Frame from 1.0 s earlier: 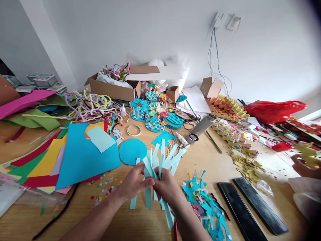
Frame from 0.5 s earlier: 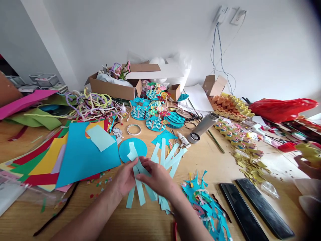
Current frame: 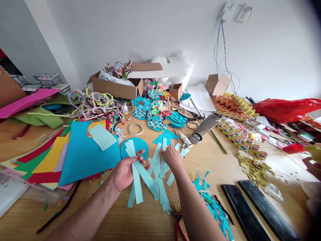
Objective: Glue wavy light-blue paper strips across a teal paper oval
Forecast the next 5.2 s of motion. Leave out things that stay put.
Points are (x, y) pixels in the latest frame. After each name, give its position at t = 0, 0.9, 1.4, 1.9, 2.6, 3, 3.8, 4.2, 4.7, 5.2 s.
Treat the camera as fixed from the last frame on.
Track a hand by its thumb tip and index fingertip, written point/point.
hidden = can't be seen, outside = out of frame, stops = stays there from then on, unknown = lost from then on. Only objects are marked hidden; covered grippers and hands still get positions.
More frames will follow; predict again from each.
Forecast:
thick bunch of light-blue paper strips: (137, 171) (142, 175) (141, 176) (140, 177) (150, 183) (145, 182) (149, 179) (147, 183) (147, 173) (150, 180)
left hand: (139, 158)/(143, 151) (146, 159)/(150, 158) unknown
right hand: (164, 152)/(166, 151) (166, 155)/(164, 156) (156, 151)/(160, 151) (163, 150)/(161, 151) (168, 159)/(165, 152) (172, 171)/(164, 168) unknown

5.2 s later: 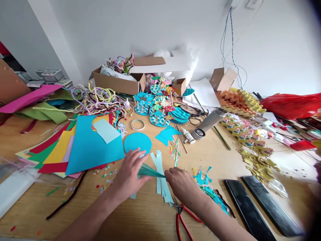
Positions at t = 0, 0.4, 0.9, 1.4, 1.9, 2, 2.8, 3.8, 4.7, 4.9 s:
thick bunch of light-blue paper strips: (153, 173) (163, 175) (163, 176) (163, 174) (163, 173) (161, 174) (168, 183) (206, 146) (201, 151) (199, 150)
left hand: (151, 176)/(150, 158) (153, 176)/(158, 182) (150, 176)/(156, 178) (149, 175)/(154, 177) (151, 175)/(154, 176) (151, 175)/(154, 176) (154, 179)/(154, 187) (153, 163)/(154, 165) stops
right hand: (171, 180)/(168, 181) (174, 177)/(170, 172) (190, 167)/(181, 157) (192, 170)/(183, 161) (191, 171)/(183, 160) (182, 176)/(183, 160) (174, 187)/(174, 194) (196, 140)/(198, 143) (192, 137)/(192, 141) (188, 138)/(189, 139)

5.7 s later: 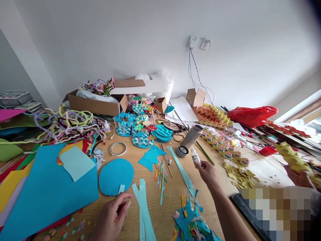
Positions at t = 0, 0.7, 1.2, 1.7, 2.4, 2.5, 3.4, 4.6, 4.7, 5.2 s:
thin bunch of light-blue paper strips: (143, 210) (143, 210) (143, 210) (143, 210) (130, 227) (129, 235) (126, 239) (147, 213) (148, 215) (151, 208)
white glue tube: (196, 157) (192, 159) (189, 161) (187, 163) stops
black tape roll: (182, 151) (178, 147) (175, 144) stops
left hand: (131, 201)/(133, 198) (131, 200)/(133, 199) (126, 197)/(129, 192) (122, 194)/(124, 189) (119, 208)/(122, 199) (120, 208)/(122, 200) (119, 218)/(121, 209) (112, 198)/(113, 192) (112, 199)/(113, 193) (121, 204)/(122, 199)

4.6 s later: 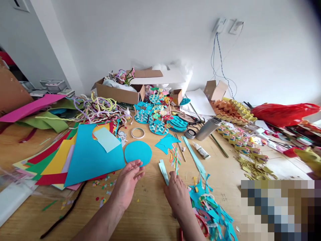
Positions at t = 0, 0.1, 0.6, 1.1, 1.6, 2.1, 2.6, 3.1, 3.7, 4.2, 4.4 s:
thin bunch of light-blue paper strips: (167, 181) (168, 182) (171, 177) (174, 176) (210, 166) (212, 165) stops
teal paper oval: (138, 153) (138, 153) (138, 153) (138, 153) (138, 153) (138, 153) (141, 156) (154, 163) stops
slim gray pen: (178, 141) (178, 141) (178, 141) (178, 141) (178, 141) (178, 141) (178, 141) (178, 141) (178, 141) (179, 141) (191, 134)
left hand: (140, 166)/(140, 162) (140, 166)/(140, 163) (147, 170)/(147, 168) (149, 173)/(149, 171) (151, 174)/(151, 174) (143, 165)/(143, 158) (142, 170)/(142, 161) (154, 184)/(158, 174) (153, 182)/(157, 175) (151, 183)/(157, 175) (151, 183)/(157, 176)
right hand: (174, 185)/(169, 180) (175, 184)/(170, 180) (176, 181)/(172, 178) (174, 180)/(170, 177) (208, 160)/(204, 164) (188, 160)/(184, 156) (153, 163)/(151, 152) (165, 168)/(162, 162) (191, 146)/(190, 149) (183, 142)/(183, 144) (193, 141)/(192, 142)

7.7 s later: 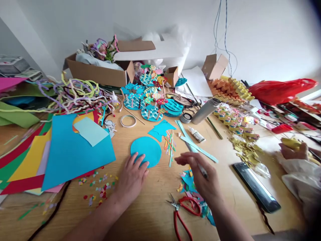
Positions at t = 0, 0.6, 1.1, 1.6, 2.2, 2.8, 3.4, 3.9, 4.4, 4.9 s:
red-handled scissors: (183, 210) (182, 210) (189, 165) (186, 153) stops
slim gray pen: (201, 168) (194, 193) (207, 152) (197, 141) (170, 143) (169, 144) (161, 149) stops
left hand: (146, 170)/(149, 164) (146, 170)/(149, 163) (145, 170)/(149, 163) (145, 171)/(150, 164) (142, 164)/(142, 155) (141, 162)/(142, 156) (146, 170)/(149, 164) stops
right hand: (188, 157)/(181, 156) (188, 213)/(182, 209) (192, 168)/(191, 163) (190, 138)/(183, 137) (167, 140)/(163, 138) (167, 142)/(164, 137) (153, 147)/(154, 151) stops

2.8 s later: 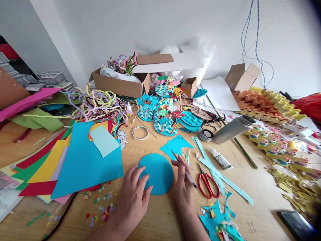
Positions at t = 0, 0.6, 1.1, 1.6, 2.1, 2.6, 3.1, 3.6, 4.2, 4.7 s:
slim gray pen: (185, 170) (175, 174) (175, 174) (176, 174) (174, 174) (175, 174) (182, 177) (174, 175) stops
left hand: (149, 185)/(151, 177) (155, 195)/(159, 189) (154, 196)/(158, 190) (155, 197)/(159, 187) (155, 197)/(159, 187) (155, 198)/(159, 187) (155, 195)/(158, 191) (155, 197)/(158, 193) stops
right hand: (182, 166)/(178, 158) (164, 169)/(166, 173) (165, 168)/(166, 174) (166, 168)/(167, 174) (163, 168)/(165, 175) (165, 169)/(166, 174) (171, 170)/(171, 175) (164, 170)/(165, 176) stops

